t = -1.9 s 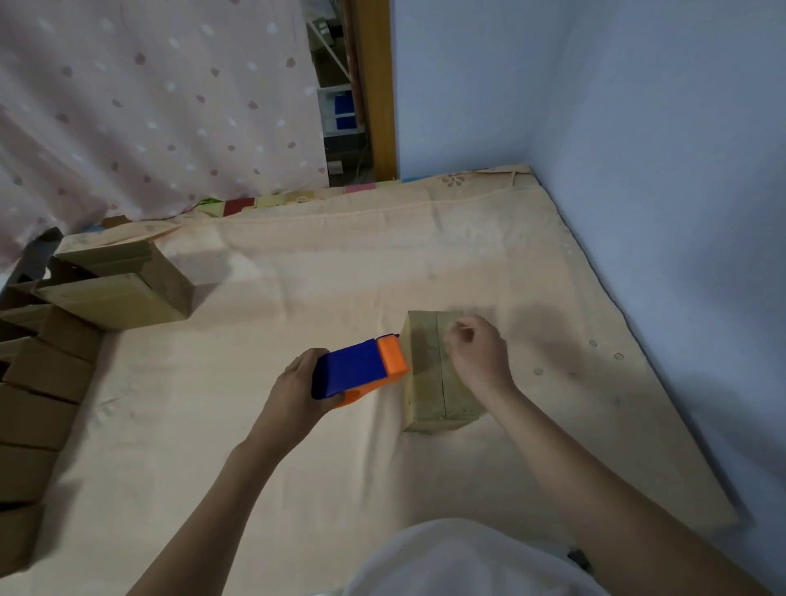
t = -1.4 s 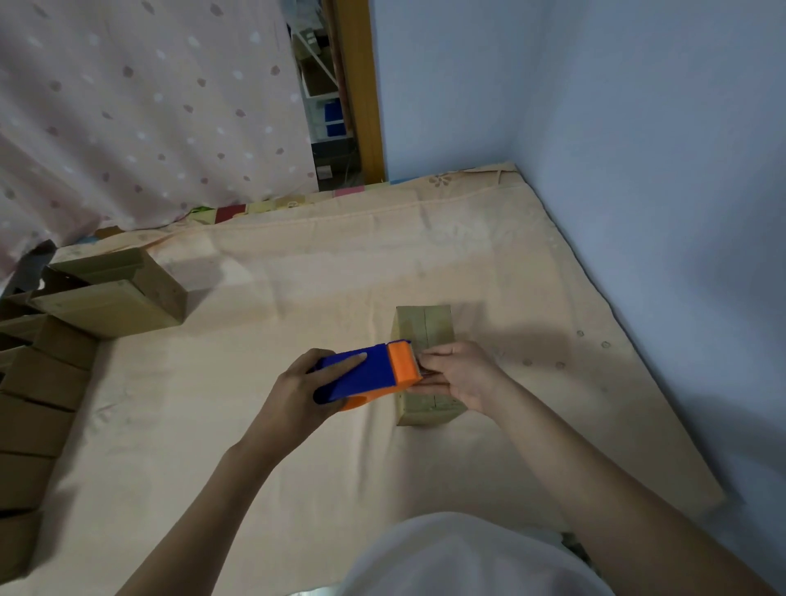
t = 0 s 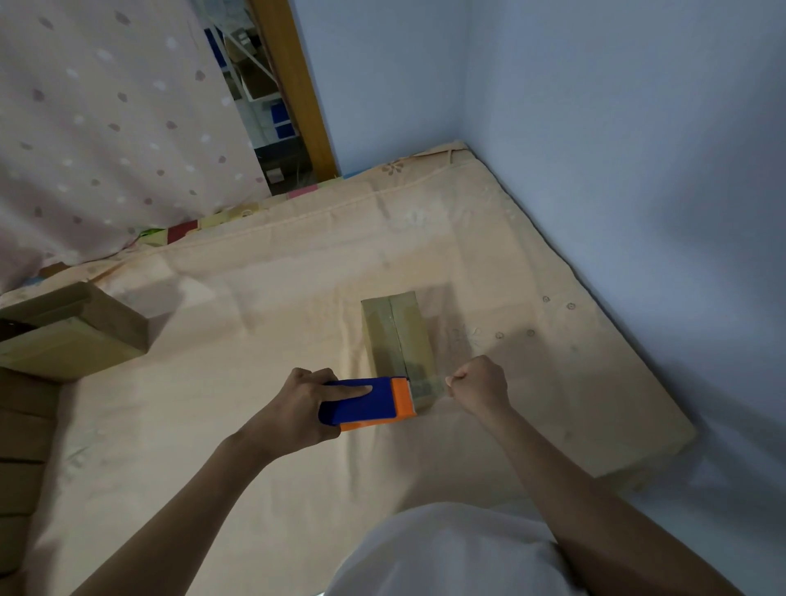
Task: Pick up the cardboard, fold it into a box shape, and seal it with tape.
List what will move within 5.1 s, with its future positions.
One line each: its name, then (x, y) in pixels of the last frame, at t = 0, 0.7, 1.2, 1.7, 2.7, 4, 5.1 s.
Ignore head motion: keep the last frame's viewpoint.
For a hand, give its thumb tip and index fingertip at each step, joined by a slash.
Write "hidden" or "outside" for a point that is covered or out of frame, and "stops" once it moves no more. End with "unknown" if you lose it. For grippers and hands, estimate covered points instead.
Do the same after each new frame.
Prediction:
blue and orange tape dispenser: (366, 403) (355, 409) (353, 409) (314, 414) (297, 371) (299, 414) (299, 414)
cardboard box with yellow sticker: (399, 349) (399, 349) (399, 349) (399, 349) (399, 349) (385, 356) (386, 355)
left hand: (336, 427)/(366, 383) (325, 437)/(355, 392) (328, 429)/(353, 389) (281, 445)/(314, 400) (294, 402)/(296, 372) (361, 397)/(364, 394) (372, 414)/(375, 393)
right hand: (448, 378)/(450, 388) (432, 388)/(447, 391) (412, 391)/(432, 398) (414, 392)/(435, 393) (419, 391)/(439, 393) (413, 392)/(434, 392) (425, 399)/(411, 358)

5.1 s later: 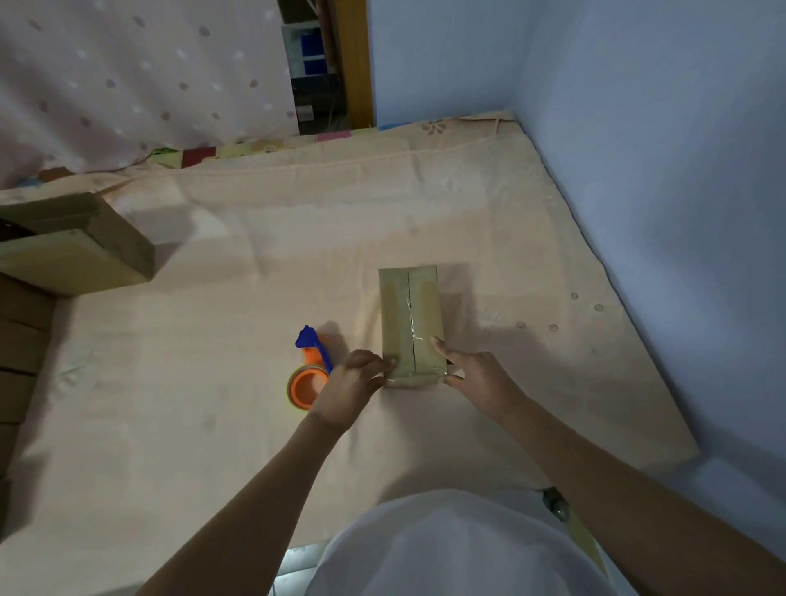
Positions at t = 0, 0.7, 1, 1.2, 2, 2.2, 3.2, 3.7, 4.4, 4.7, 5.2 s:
cardboard box with yellow sticker: (411, 327) (412, 327) (410, 327) (411, 326) (410, 325) (411, 327) (411, 346) (409, 351) (392, 309) (410, 333) (424, 350)
left hand: (385, 384)/(392, 364) (377, 375)/(392, 362) (399, 381)/(390, 370) (396, 379)/(391, 365) (400, 383)/(391, 375) (394, 379)/(387, 376) (375, 325)/(358, 295) (392, 348)/(369, 342) (363, 337)/(345, 314) (341, 316)/(352, 327) (351, 347)/(357, 350)
right hand: (441, 378)/(434, 334) (452, 364)/(433, 330) (423, 374)/(430, 333) (431, 374)/(433, 332) (446, 375)/(437, 334) (466, 375)/(431, 337) (462, 330)/(463, 347) (421, 312)/(424, 293) (449, 239)/(451, 285) (477, 291)/(458, 312) (472, 325)/(481, 331)

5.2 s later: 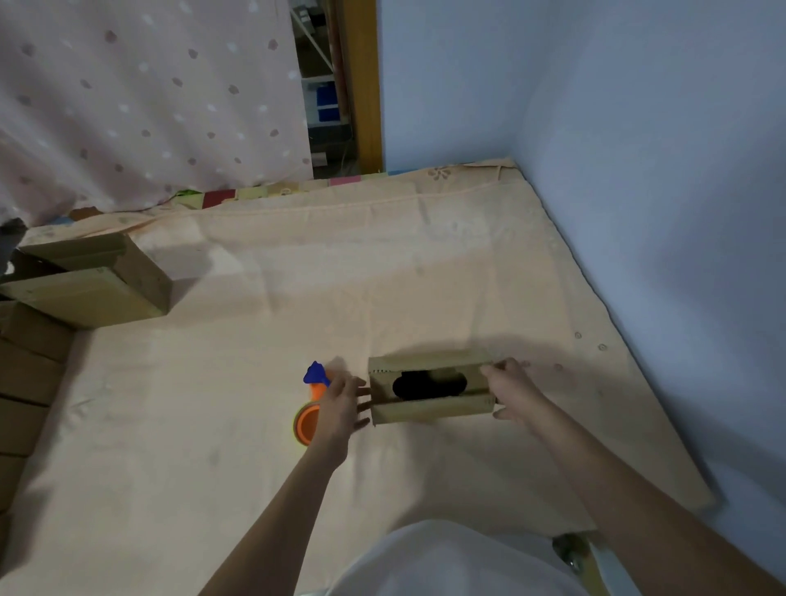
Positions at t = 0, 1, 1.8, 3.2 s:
cardboard box with yellow sticker: (431, 388) (432, 387) (418, 372) outside
left hand: (359, 384)/(365, 387) (386, 377)/(383, 388) (352, 369)/(356, 369) outside
right hand: (477, 364)/(486, 370) (472, 379)/(478, 386) (470, 329)/(462, 341) (20, 372)/(50, 401)

